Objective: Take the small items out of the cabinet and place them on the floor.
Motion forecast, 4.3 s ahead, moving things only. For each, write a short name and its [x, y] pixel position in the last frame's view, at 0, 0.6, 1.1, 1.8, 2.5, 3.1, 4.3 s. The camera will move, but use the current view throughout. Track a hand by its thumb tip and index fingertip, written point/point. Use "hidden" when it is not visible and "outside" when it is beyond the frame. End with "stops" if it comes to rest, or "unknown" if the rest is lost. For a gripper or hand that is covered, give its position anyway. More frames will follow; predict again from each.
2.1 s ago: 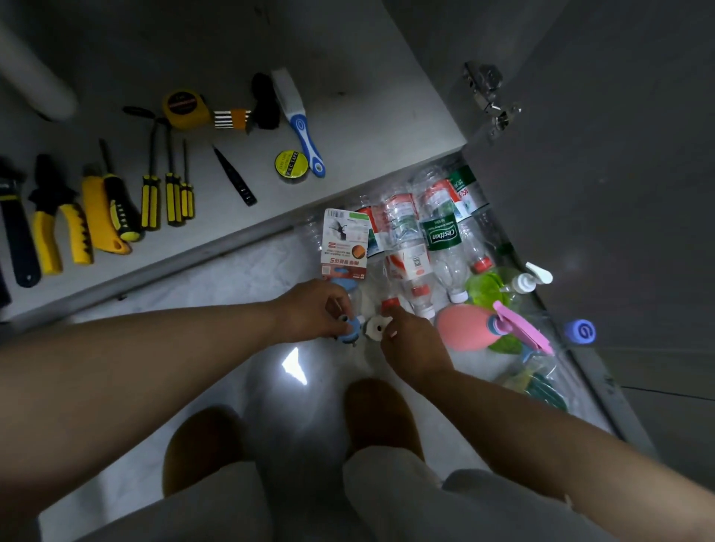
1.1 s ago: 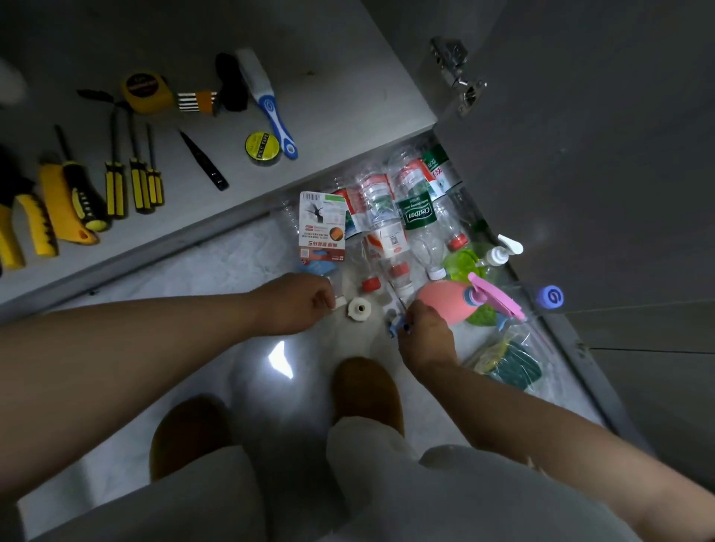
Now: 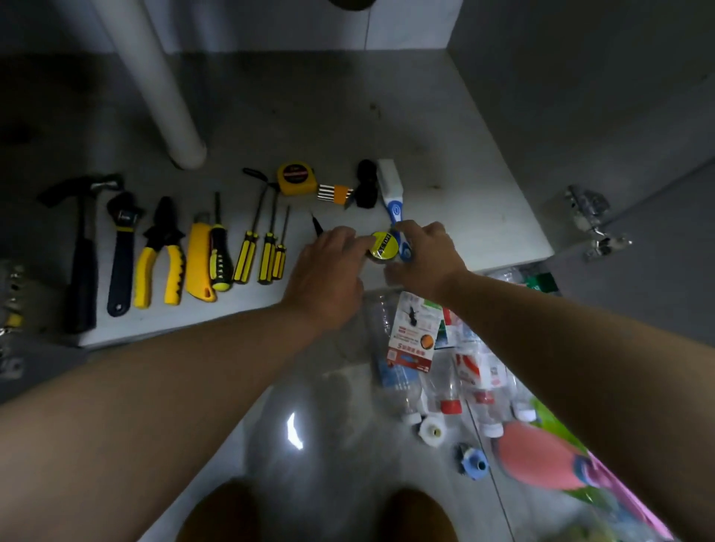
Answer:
tape roll with yellow label: [383, 246] [404, 256] [429, 285] [446, 448] [492, 497] [489, 490] [489, 490]
black two-lobed plastic piece: [366, 183] [368, 177] [380, 209] [393, 351] [440, 431] [463, 508] [501, 532]
left hand: [353, 276]/[371, 231] [370, 211]/[378, 188] [360, 215]/[362, 214] [375, 370]/[385, 362] [427, 444]/[439, 439] [444, 473]/[459, 477] [343, 321]/[360, 288]
right hand: [387, 266]/[393, 225] [392, 268]/[413, 248] [415, 296]/[434, 272] [431, 458]/[447, 423] [499, 527]/[508, 506] [467, 524]/[466, 509] [415, 318]/[406, 302]

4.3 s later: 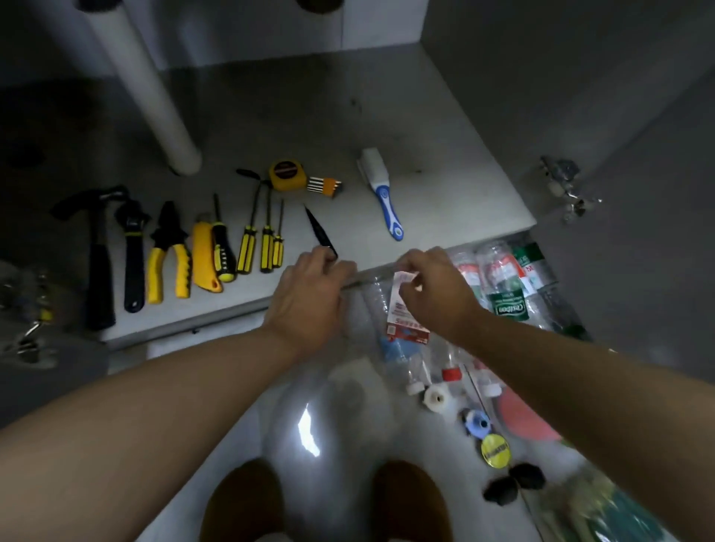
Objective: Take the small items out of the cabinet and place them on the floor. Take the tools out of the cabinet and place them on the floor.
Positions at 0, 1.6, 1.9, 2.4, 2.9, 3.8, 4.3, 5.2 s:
blue and white scrub brush: [382, 193] [273, 202] [300, 220] [324, 334] [271, 352] [336, 383] [356, 382] [366, 379]
hex key set in orange holder: [325, 187] [322, 193] [365, 232] [377, 357] [346, 318] [338, 310] stops
left hand: [341, 298]/[354, 267] [277, 204]/[291, 203] [307, 221]/[315, 226] [329, 326]/[328, 351] [266, 350]/[273, 355] [337, 386]/[337, 384] [353, 383]/[352, 381] [279, 214]/[287, 172]
right hand: [408, 289]/[398, 276] [335, 207]/[329, 186] [358, 248]/[367, 229] [380, 361]/[378, 363] [341, 331]/[344, 324] [379, 347]/[375, 336] [359, 410]/[361, 408] [321, 248]/[313, 223]

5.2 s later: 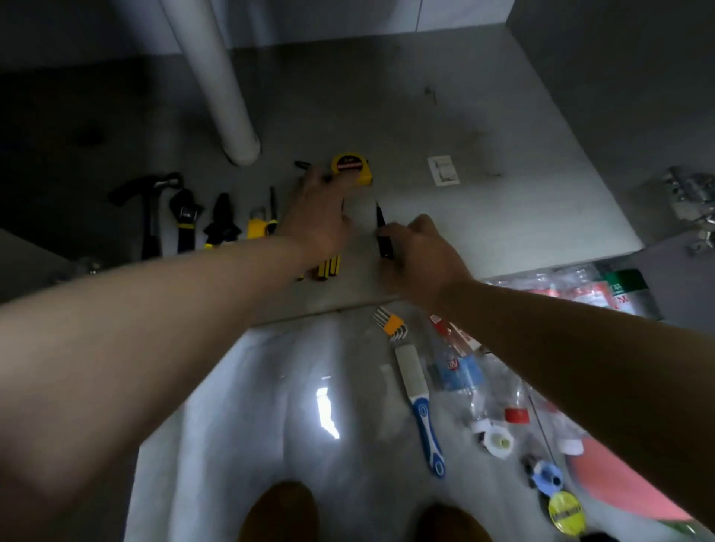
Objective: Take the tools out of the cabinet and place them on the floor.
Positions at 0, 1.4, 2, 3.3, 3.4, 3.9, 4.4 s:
yellow tape measure: [351, 169] [358, 385] [375, 399] [373, 392] stops
black tester pen: [383, 232] [357, 346] [329, 336] [312, 334] stops
small yellow-black screwdriver: [337, 242] [337, 242] [337, 242] [337, 238] [339, 226] [369, 324] hidden
thin yellow-black screwdriver: [307, 230] [307, 230] [307, 230] [305, 229] [306, 231] [315, 246] [281, 366]
left hand: [340, 216]/[353, 169] [380, 413]/[371, 355] [309, 379]/[322, 347] [308, 249]/[296, 234] [309, 251]/[295, 235] [315, 289]/[305, 247] [264, 398]/[273, 362]
right hand: [385, 259]/[377, 230] [363, 376]/[360, 373] [391, 412]/[370, 367] [323, 258]/[335, 238] [330, 246]/[340, 241] [372, 357]/[375, 341] [377, 359]/[358, 338]

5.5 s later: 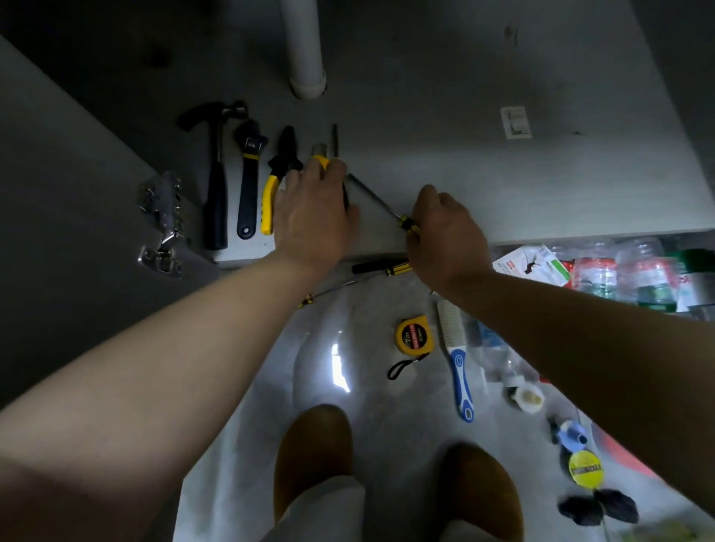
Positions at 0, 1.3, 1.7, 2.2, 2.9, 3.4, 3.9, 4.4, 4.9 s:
thin yellow-black screwdriver: [400, 219] [397, 293] [385, 297] stops
thick black-yellow screwdriver: [340, 179] [332, 327] [326, 320] [306, 313] stops
yellow utility knife: [321, 160] [321, 160] [321, 160] [305, 185] [388, 308] [392, 308] stops
yellow-handled pliers: [281, 171] [281, 171] [281, 171] [285, 173] [347, 262] [328, 340] [331, 329] [324, 328] [324, 328]
black adjustable wrench: [249, 179] [249, 179] [249, 179] [249, 179] [249, 179] [249, 179] [249, 179] [249, 161] [288, 176]
black claw hammer: [217, 171] [217, 171] [217, 171] [217, 171] [217, 171] [217, 171] [217, 171] [217, 171] [259, 176]
left hand: [348, 203]/[339, 169] [306, 347]/[320, 318] [316, 312]/[314, 301] [297, 199]/[285, 168] [339, 292]/[334, 254] [319, 364]/[323, 320] [310, 352]/[327, 304] [288, 206]/[290, 184] [293, 185]/[277, 182]
right hand: [422, 230]/[423, 212] [435, 311]/[424, 286] [411, 301]/[397, 289] [321, 228]/[307, 185] [416, 333]/[401, 299] [426, 305]/[399, 274] [422, 311]/[407, 296] [388, 245]/[377, 253] [386, 241]/[367, 245]

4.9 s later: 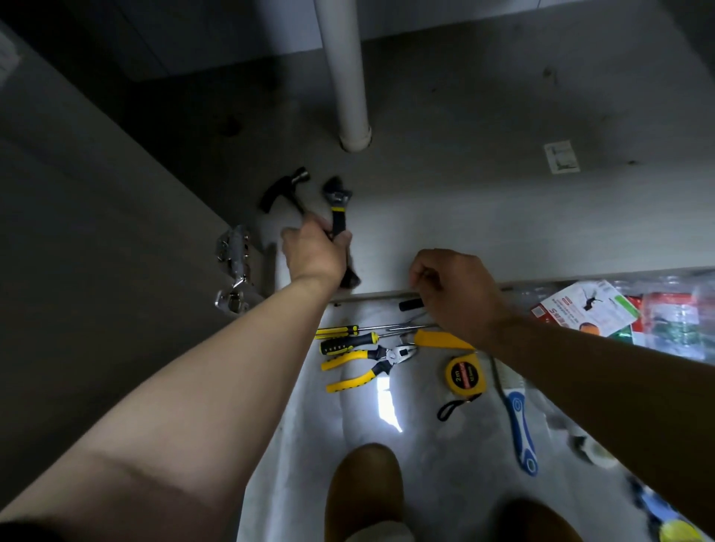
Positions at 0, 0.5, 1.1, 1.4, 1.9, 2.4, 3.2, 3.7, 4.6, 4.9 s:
black adjustable wrench: [338, 221] [354, 216] [354, 226] [349, 248] [336, 342] [304, 359] [310, 357] [311, 355] hidden hidden
black claw hammer: [313, 222] [407, 218] [463, 270] [450, 353] [398, 406] [388, 409] [383, 407] [394, 406] stops
clear bottle with orange-white label: [691, 390] [691, 390] [691, 390] [691, 390] [691, 390] [691, 390] [691, 390] [691, 390] [691, 390] [667, 398]
left hand: [343, 230]/[328, 227] [416, 244]/[390, 210] [351, 243]/[339, 232] [344, 264]/[352, 263] [335, 349]/[327, 359] [312, 366]/[304, 372] [328, 367]/[310, 358] [325, 371]/[314, 358] [621, 377]/[603, 381] [704, 367]/[645, 358]
right hand: [433, 281]/[414, 285] [394, 224]/[373, 236] [441, 282]/[446, 291] [442, 357]/[455, 367] [409, 414]/[397, 406] [411, 434]/[387, 399] [431, 422]/[407, 391] [460, 400]/[449, 392] [655, 383]/outside [648, 391]/[691, 371]

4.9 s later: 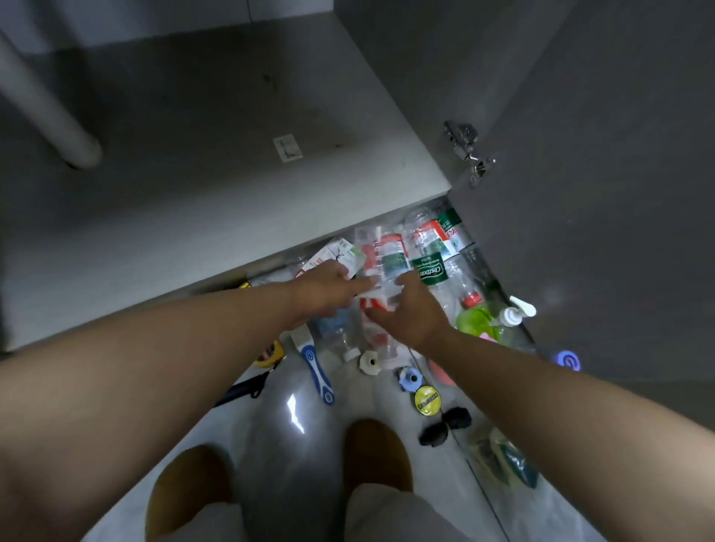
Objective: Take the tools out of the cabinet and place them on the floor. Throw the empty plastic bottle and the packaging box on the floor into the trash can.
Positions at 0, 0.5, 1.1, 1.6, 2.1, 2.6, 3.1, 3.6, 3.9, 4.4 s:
clear bottle with orange-white label: [380, 307] [331, 286] [315, 289] [318, 285] [524, 255] hidden outside outside outside hidden
clear bottle with green label: [429, 268] [428, 267] [426, 269] [426, 254] [565, 240] outside outside outside outside outside
left hand: [377, 278]/[358, 285] [359, 245]/[345, 241] [338, 246]/[342, 255] [346, 229]/[346, 260] [574, 227]/[551, 232] unknown
right hand: [366, 308]/[390, 284] [415, 277]/[439, 256] [421, 284]/[459, 263] [420, 276]/[448, 258] [575, 262]/[581, 262] outside outside outside unknown

